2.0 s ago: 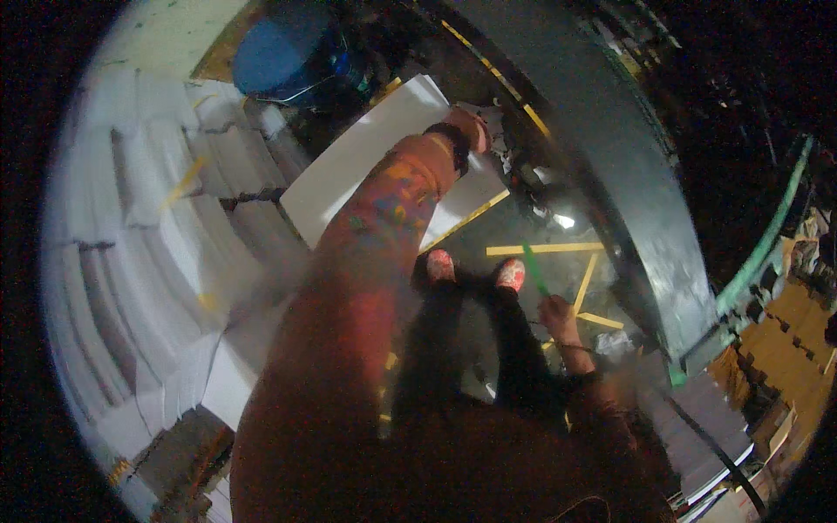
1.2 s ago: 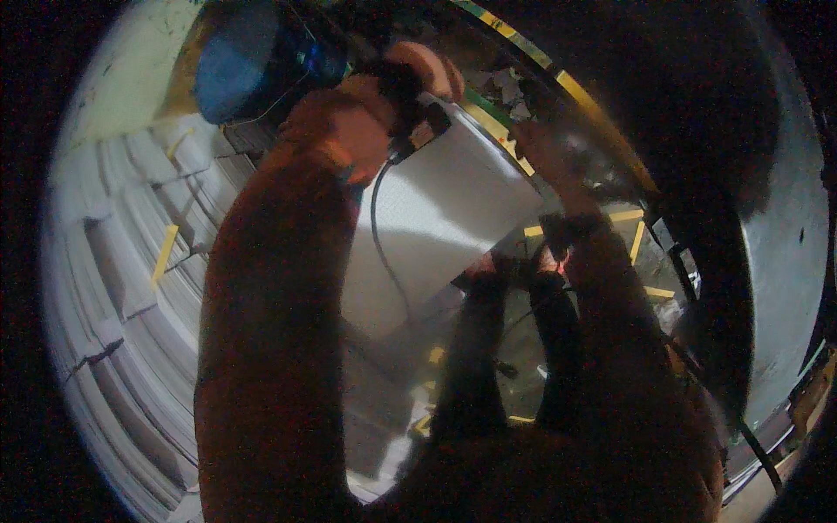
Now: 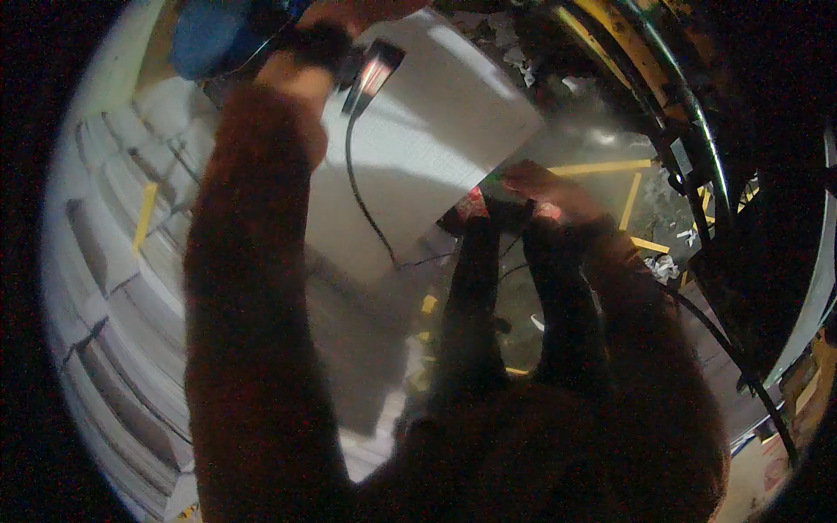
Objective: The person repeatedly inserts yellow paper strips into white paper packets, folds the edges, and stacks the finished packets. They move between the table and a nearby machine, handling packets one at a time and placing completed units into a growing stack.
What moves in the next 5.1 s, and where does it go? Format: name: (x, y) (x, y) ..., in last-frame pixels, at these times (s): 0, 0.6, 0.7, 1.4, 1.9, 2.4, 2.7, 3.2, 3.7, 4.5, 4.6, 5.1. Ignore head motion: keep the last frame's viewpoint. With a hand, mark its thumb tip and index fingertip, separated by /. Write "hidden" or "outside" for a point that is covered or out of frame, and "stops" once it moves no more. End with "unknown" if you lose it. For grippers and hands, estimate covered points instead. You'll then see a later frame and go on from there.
stack of white sheets with yellow strips: (412, 144) (395, 147) (394, 143) (401, 140) (398, 138) (441, 191) (448, 183) (448, 179) (504, 254) (650, 374) (655, 392) (702, 471)
left hand: (425, 4)/outside (293, 210)/(315, 194) (289, 213)/(313, 196) (291, 220)/(317, 195) (299, 216)/(326, 195) (340, 228)/(362, 216) (370, 243)/(390, 234) (367, 253)/(388, 242) (383, 300)/(410, 291) (606, 340)/(599, 328) (640, 359)/(631, 347) (739, 457)/(734, 448)
right hand: (508, 190)/(508, 183) (429, 237)/(417, 224) (429, 238)/(416, 224) (536, 222)/(527, 206) (536, 94)/(534, 84) (555, 155)/(543, 151) (567, 131)/(547, 133) (554, 128)/(539, 127) (619, 232)/(600, 221) (672, 416)/(664, 409) (673, 429)/(666, 421) (678, 490)/(680, 480)

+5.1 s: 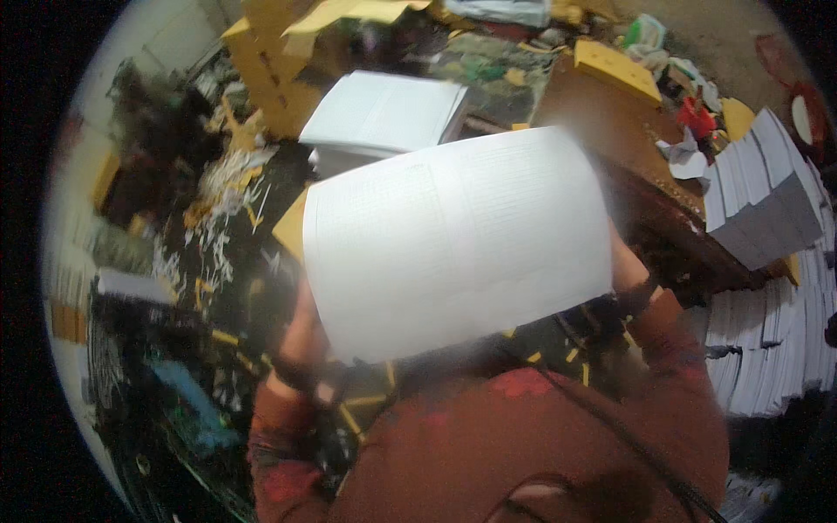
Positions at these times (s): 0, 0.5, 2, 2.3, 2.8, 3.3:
green plastic paper knife: hidden hidden hidden (742, 134) (687, 131) (611, 198)
stack of white sheets with yellow strips: (458, 242) (611, 94) (606, 125) stops
crumpled white paper: (684, 157) (684, 157) (684, 157) (694, 130) (659, 156) (599, 200)
left hand: (331, 263)/(355, 259) (535, 47)/(542, 61) (521, 135)/(517, 152) (655, 103)/(644, 91) (674, 159)/(674, 162) (606, 200)/(606, 195)
right hand: (572, 201)/(552, 210) (673, 102)/(658, 106) (687, 165)/(690, 175) (716, 146)/(717, 153) (684, 160)/(677, 161) (609, 228)/(622, 233)

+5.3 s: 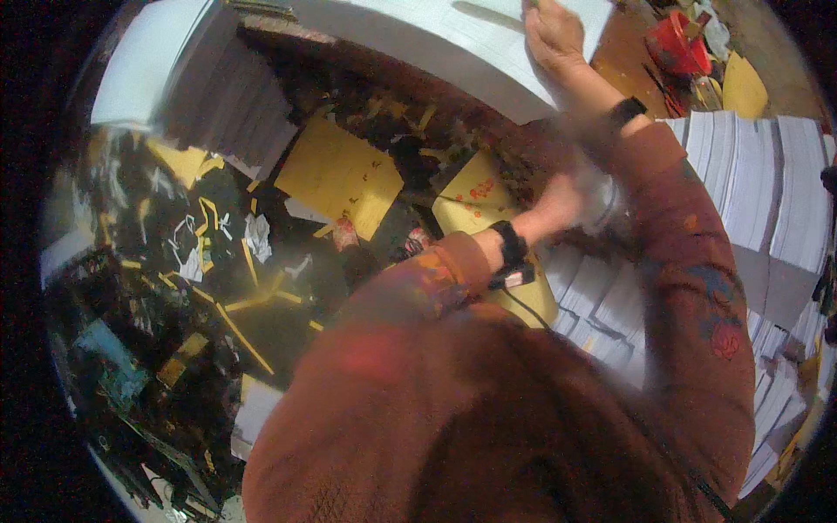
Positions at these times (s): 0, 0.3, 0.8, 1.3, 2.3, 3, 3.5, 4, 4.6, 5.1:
green plastic paper knife: (531, 5) (770, 70) (621, 165) (571, 147) (634, 117) outside (603, 39) hidden hidden (641, 7)
stack of white sheets with yellow strips: (458, 26) (458, 26) (458, 26) (458, 26) (458, 9) (428, 19) (438, 25) (439, 25) (450, 23) (449, 20)
crumpled white paper: (595, 199) (606, 139) (641, 50) stops
left hand: (581, 187)/(582, 181) (637, 171)/(631, 150) outside (614, 36)/(595, 31) outside outside outside outside outside outside
right hand: (532, 10)/(532, 10) (729, 71)/(718, 83) (598, 180)/(582, 187) (527, 154)/(525, 147) (588, 117)/(574, 118) outside (595, 69)/(582, 78) (536, 162)/(534, 184) (357, 86)/(356, 112) (561, 16)/(539, 29)

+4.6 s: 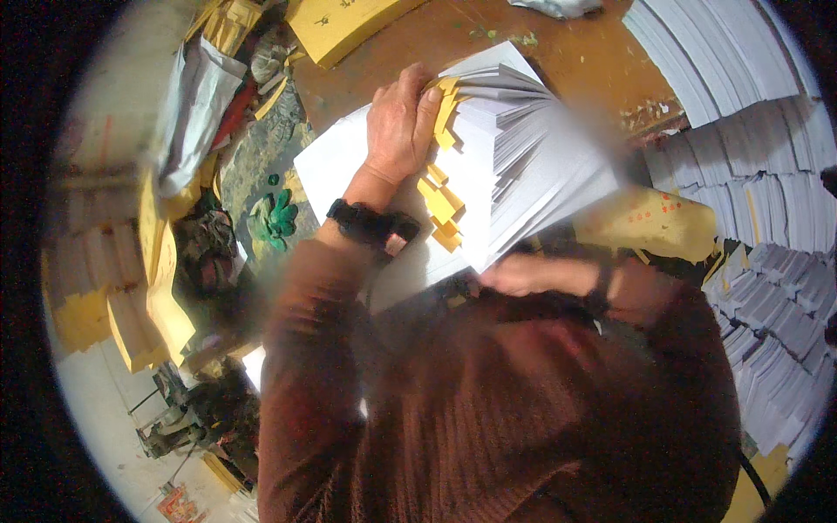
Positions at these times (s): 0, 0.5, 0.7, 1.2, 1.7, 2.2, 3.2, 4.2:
green plastic paper knife: hidden (568, 49) (495, 30) (489, 49) hidden hidden (490, 263) hidden
left hand: (436, 92)/(431, 77) (441, 95)/(433, 74) (442, 104)/(428, 76) (440, 114)/(433, 87) (437, 112)/(435, 85) (442, 118)/(448, 93) (440, 119)/(440, 87) (438, 123)/(443, 95)
right hand: (476, 278)/(495, 289) (558, 166)/(552, 180) (538, 78)/(526, 90) (537, 99)/(512, 89) (582, 126)/(596, 135) (491, 274)/(501, 283) (495, 270)/(513, 282) (439, 298)/(452, 300)

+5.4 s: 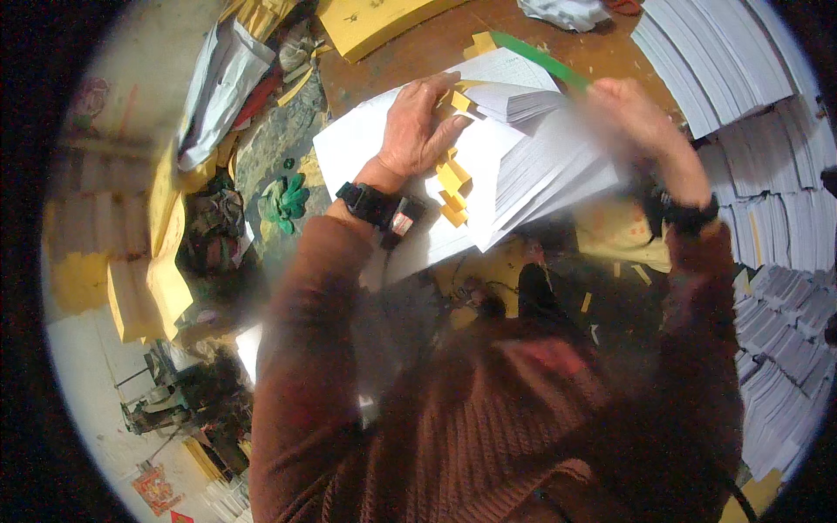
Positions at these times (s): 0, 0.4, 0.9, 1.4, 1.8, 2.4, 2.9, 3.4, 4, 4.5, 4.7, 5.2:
green plastic paper knife: (540, 60) (494, 257) (552, 27) (521, 39) (590, 216) (533, 134) (550, 83) (547, 90) (542, 101) (470, 65) (475, 63) (538, 20)
left hand: (464, 120)/(455, 83) (467, 123)/(463, 95) (465, 125)/(444, 79) (465, 126)/(452, 91) (467, 127)/(460, 91) (464, 123)/(468, 93) (461, 123)/(468, 98) (462, 123)/(448, 79) (456, 127)/(448, 102) (457, 127)/(449, 85) (452, 130)/(441, 99) (449, 127)/(439, 103)
right hand: (593, 128)/(598, 138) (507, 267)/(519, 276) (580, 78)/(574, 99) (579, 74)/(589, 93) (604, 232)/(616, 243) (591, 169)/(599, 188) (599, 109)/(615, 126) (454, 284)/(469, 288) (601, 148)/(606, 171) (527, 100)/(516, 108) (530, 101)/(518, 109) (569, 61)/(566, 76)

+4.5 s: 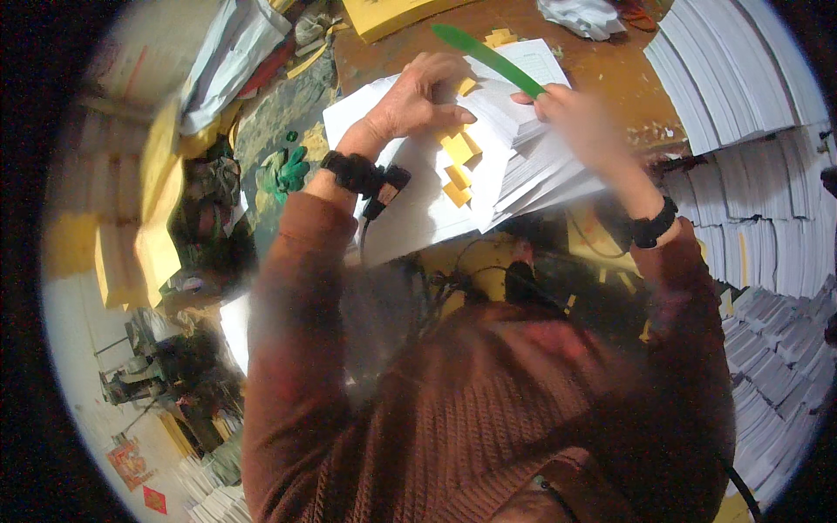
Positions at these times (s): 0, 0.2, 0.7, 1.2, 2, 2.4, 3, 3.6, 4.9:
green plastic paper knife: (489, 58) (495, 56) (560, 23) (552, 219) (601, 205) (403, 292) (589, 211) (569, 59) (471, 240)
left hand: (468, 115)/(465, 74) (463, 117)/(456, 87) (460, 114)/(454, 91) (465, 110)/(453, 71) (461, 113)/(469, 78) (478, 148)/(480, 101) (482, 165)/(474, 78) (479, 156)/(474, 86) (465, 126)/(476, 98)
right hand: (540, 98)/(528, 104) (543, 98)/(530, 105) (584, 66)/(579, 80) (563, 234)/(576, 247) (611, 213)/(623, 230) (442, 291)/(456, 292) (599, 221)/(610, 235) (611, 121)/(618, 140) (494, 252)/(505, 263)

